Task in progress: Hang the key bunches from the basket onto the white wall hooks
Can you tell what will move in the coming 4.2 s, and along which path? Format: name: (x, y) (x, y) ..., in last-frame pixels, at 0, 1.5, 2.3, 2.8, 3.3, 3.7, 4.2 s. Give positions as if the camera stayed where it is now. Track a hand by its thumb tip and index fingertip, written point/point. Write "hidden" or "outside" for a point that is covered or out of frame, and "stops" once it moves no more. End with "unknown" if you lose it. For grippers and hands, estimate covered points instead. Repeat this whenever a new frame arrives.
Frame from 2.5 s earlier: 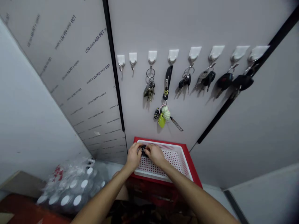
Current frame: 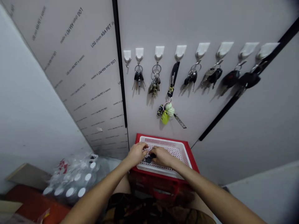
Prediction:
small black key bunch: (149, 157) (123, 68) (127, 68) (127, 74) stops
left hand: (147, 151)/(149, 149) (126, 68)/(125, 72) (126, 64)/(127, 70) (126, 86)/(129, 93) (164, 147)/(160, 150) (163, 153)/(162, 154) (178, 126)/(180, 104)
right hand: (154, 159)/(149, 156) (125, 70)/(125, 64) (125, 70)/(125, 67) (130, 83)/(127, 76) (168, 150)/(163, 151) (170, 156)/(164, 153) (184, 127)/(171, 112)

